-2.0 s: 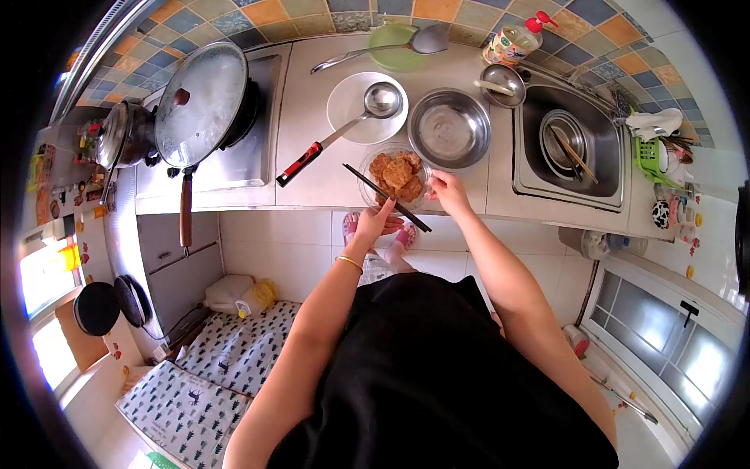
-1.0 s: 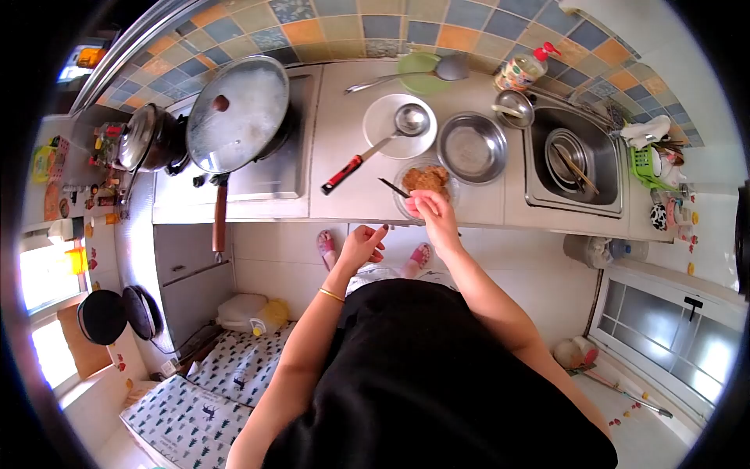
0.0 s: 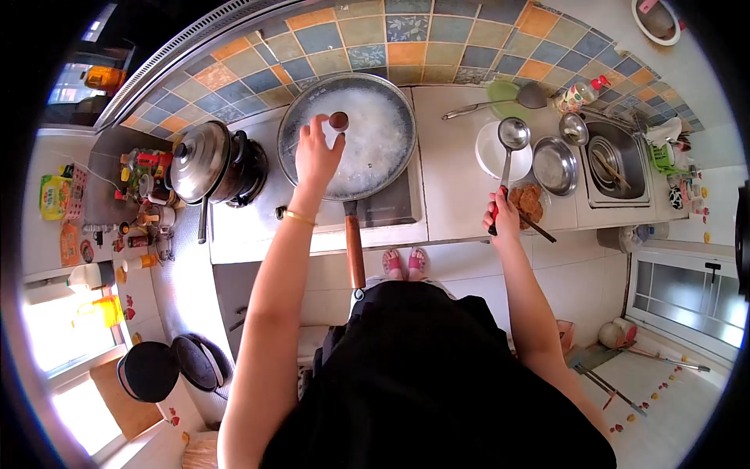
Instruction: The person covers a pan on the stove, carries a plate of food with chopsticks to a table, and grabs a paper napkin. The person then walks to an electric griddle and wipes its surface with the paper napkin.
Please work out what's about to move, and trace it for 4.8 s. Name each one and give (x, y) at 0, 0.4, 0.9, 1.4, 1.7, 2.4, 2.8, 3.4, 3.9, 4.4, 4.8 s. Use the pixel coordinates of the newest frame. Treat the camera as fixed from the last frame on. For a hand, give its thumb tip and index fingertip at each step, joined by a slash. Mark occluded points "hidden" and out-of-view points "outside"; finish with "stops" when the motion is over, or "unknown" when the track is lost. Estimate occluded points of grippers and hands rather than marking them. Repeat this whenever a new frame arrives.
steel ladle with red handle: (506, 172) (488, 177) (472, 168) (434, 154) (429, 159) (397, 180) (361, 163) (356, 120) (406, 183) (383, 193) (356, 160)
glass pan lid with brown knob: (347, 136) (347, 136) (338, 111) (258, 142) (239, 169) (246, 183) stops
left hand: (339, 136)/(326, 121) (352, 120)/(331, 113) (309, 100)/(290, 107) (235, 162)/(247, 161) (226, 187)/(235, 176) (223, 196)/(235, 190) (223, 193)/(232, 190) (230, 185)/(237, 175) (223, 186)/(233, 181) stops
right hand: (501, 190)/(492, 198) (501, 210)/(484, 214) (499, 211)/(478, 209) (474, 197)/(467, 191) (479, 191)/(470, 166) (433, 215)/(425, 192) (389, 200)/(385, 177) (383, 157)/(382, 135) (452, 226)/(443, 197) (418, 234)/(413, 210) (381, 196)/(380, 175)

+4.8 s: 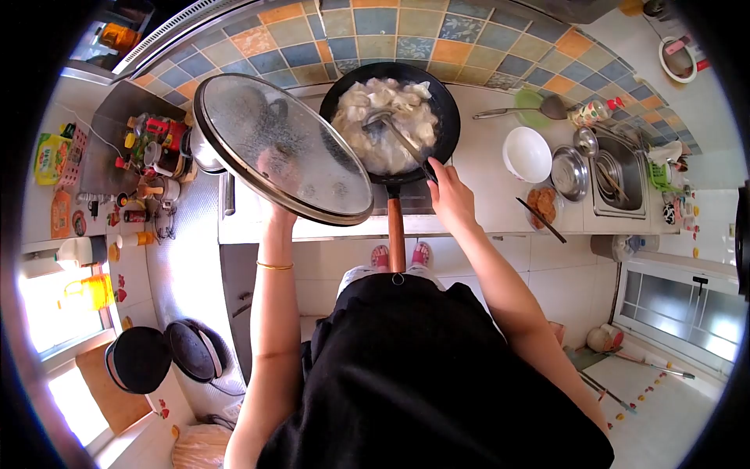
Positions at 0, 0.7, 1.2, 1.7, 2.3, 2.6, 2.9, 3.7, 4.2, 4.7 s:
steel ladle with red handle: (407, 144) (439, 108) (453, 132) (447, 164) (532, 186) (522, 182) (516, 170) stops
glass pan lid with brown knob: (284, 149) (290, 134) (304, 124) (327, 114) (402, 116) (408, 120) (396, 120) stops
left hand: (265, 153)/(273, 147) (276, 141)/(284, 133) (278, 131)/(290, 123) (299, 118)/(306, 125) (394, 94)/(371, 90) (405, 99)/(383, 92) (404, 103)/(383, 94) (407, 108)/(383, 93) (493, 234)/(497, 212) (512, 254)/(514, 243)
right hand: (432, 182)/(434, 161) (471, 177)/(481, 147) (483, 210)/(494, 182) (483, 221)/(472, 206) (541, 219)/(533, 221) (526, 204)/(519, 203) (517, 189)/(509, 187) (510, 195)/(495, 192) (483, 240)/(475, 239) (524, 266)/(524, 262)

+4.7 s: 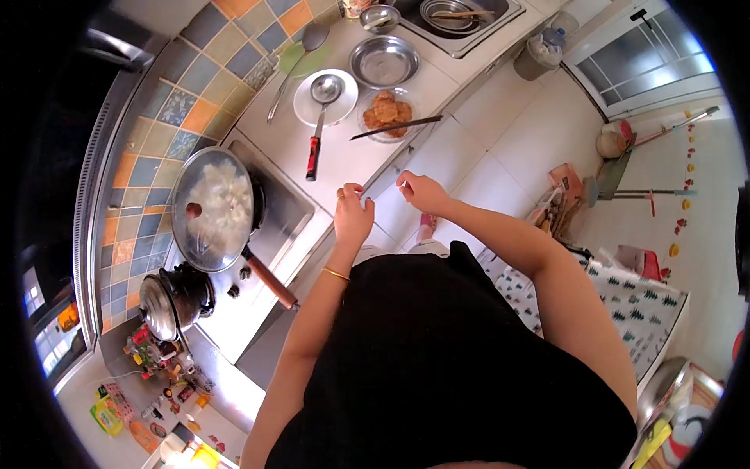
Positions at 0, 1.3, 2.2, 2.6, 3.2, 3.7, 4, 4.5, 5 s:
glass plate of fried patties: (388, 115) (392, 123) (541, 84) (592, 79) (609, 52) (615, 31) (617, 28) (624, 19) (618, 14)
pair of black chopsticks: (396, 127) (405, 131) (557, 81) (603, 82) (620, 62) (621, 33) (628, 25) (631, 16) (622, 12)
white door with frosted glass: (642, 56) (642, 56) (642, 56) (642, 56) (642, 56) (642, 56) (642, 56) (642, 56) (657, 33)
left hand: (367, 201)/(359, 191) (391, 152)/(382, 148) (523, 85)/(522, 82) (582, 71)/(578, 72) (597, 46)/(596, 46) (604, 28)/(603, 28) (612, 25)/(609, 24) (622, 19)/(619, 16) (616, 14)/(612, 11)
right hand: (404, 190)/(403, 184) (425, 127)/(420, 120) (564, 96)/(563, 100) (608, 92)/(606, 97) (624, 64)/(620, 67) (631, 42)/(629, 42) (635, 33)/(636, 32) (638, 20)/(638, 20) (626, 15)/(628, 16)

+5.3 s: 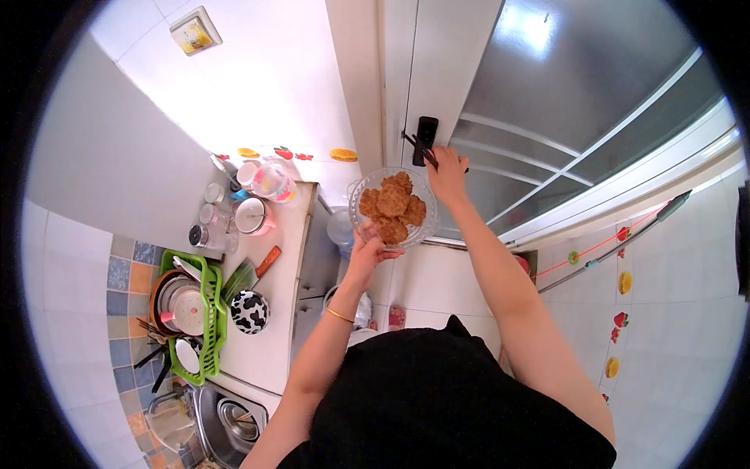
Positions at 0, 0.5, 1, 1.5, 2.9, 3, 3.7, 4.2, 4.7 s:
glass plate of fried patties: (393, 208) (391, 216) (370, 266) (354, 296) (395, 273) (404, 263) (485, 159) (508, 102) (535, 52)
pair of black chopsticks: (422, 150) (446, 163) (408, 270) (359, 294) (447, 249) (452, 236) (511, 144) (527, 94) (550, 54)
white door with frosted glass: (545, 129) (557, 133) (575, 166) (615, 305) (615, 305) (615, 305) (615, 305) (615, 305) hidden
left hand: (381, 241)/(375, 220) (377, 252)/(373, 229) (351, 302)/(350, 276) (334, 328)/(335, 303) (361, 303)/(372, 275) (371, 291)/(381, 264) (459, 175)/(463, 159) (489, 109)/(489, 100) (520, 50)/(521, 50)
right hand: (427, 156)/(431, 155) (425, 168)/(426, 173) (432, 254)/(438, 245) (391, 322)/(394, 298) (445, 275)/(441, 281) (452, 261)/(447, 269) (519, 164)/(519, 161) (536, 108)/(536, 108) (556, 62)/(555, 62)

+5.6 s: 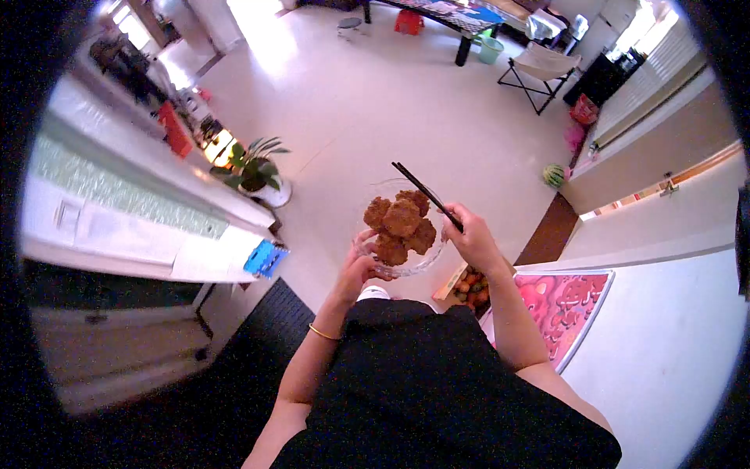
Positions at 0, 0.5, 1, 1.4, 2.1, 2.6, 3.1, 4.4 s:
glass plate of fried patties: (401, 226) (431, 103) (451, 46) (468, 11) outside outside outside outside
pair of black chopsticks: (429, 196) (462, 92) (479, 43) (489, 9) outside outside outside (456, 0)
left hand: (374, 262)/(376, 230) (404, 105)/(406, 97) (431, 40)/(431, 40) (451, 4)/(448, 7) outside outside outside outside
right hand: (447, 219)/(446, 214) (469, 102)/(466, 103) (480, 46)/(478, 49) (491, 10)/(489, 13) outside outside outside outside/(458, 1)

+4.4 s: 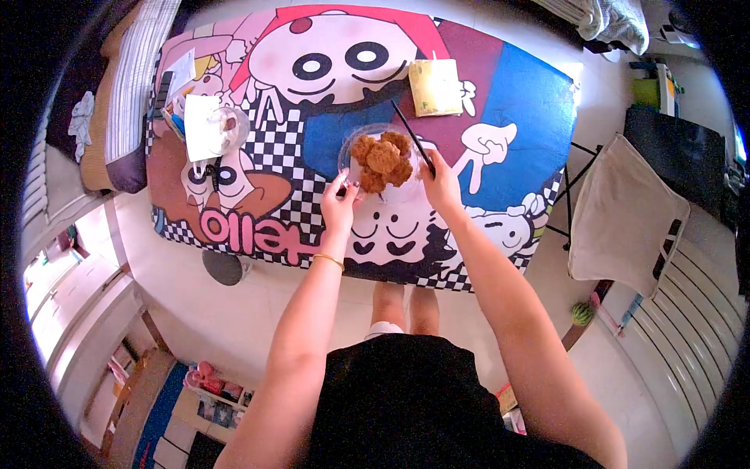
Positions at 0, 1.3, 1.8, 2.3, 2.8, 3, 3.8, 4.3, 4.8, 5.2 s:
glass plate of fried patties: (381, 161) (376, 146) stops
pair of black chopsticks: (414, 137) (356, 164) stops
yellow tissue pack: (435, 88) (435, 88) (433, 85) (366, 72) (352, 76) stops
white paper napkin: hidden hidden hidden hidden (382, 128) (440, 201) (582, 329) (606, 351) (672, 287) (706, 258)
left hand: (356, 185)/(349, 169) (354, 181)/(338, 170) (357, 199)/(336, 187) (352, 206)/(335, 195) (356, 179)/(354, 156) (450, 229)/(452, 207) (581, 335)/(577, 335) (608, 357)/(603, 358) (668, 297)/(664, 297) (704, 264)/(702, 265)
right hand: (422, 163)/(424, 153) (372, 180)/(358, 154) (427, 110)/(425, 92) (389, 89)/(368, 70) (399, 167)/(383, 139) (451, 244)/(452, 215) (580, 343)/(595, 330) (604, 358)/(610, 346) (673, 300)/(679, 287) (705, 270)/(710, 255)

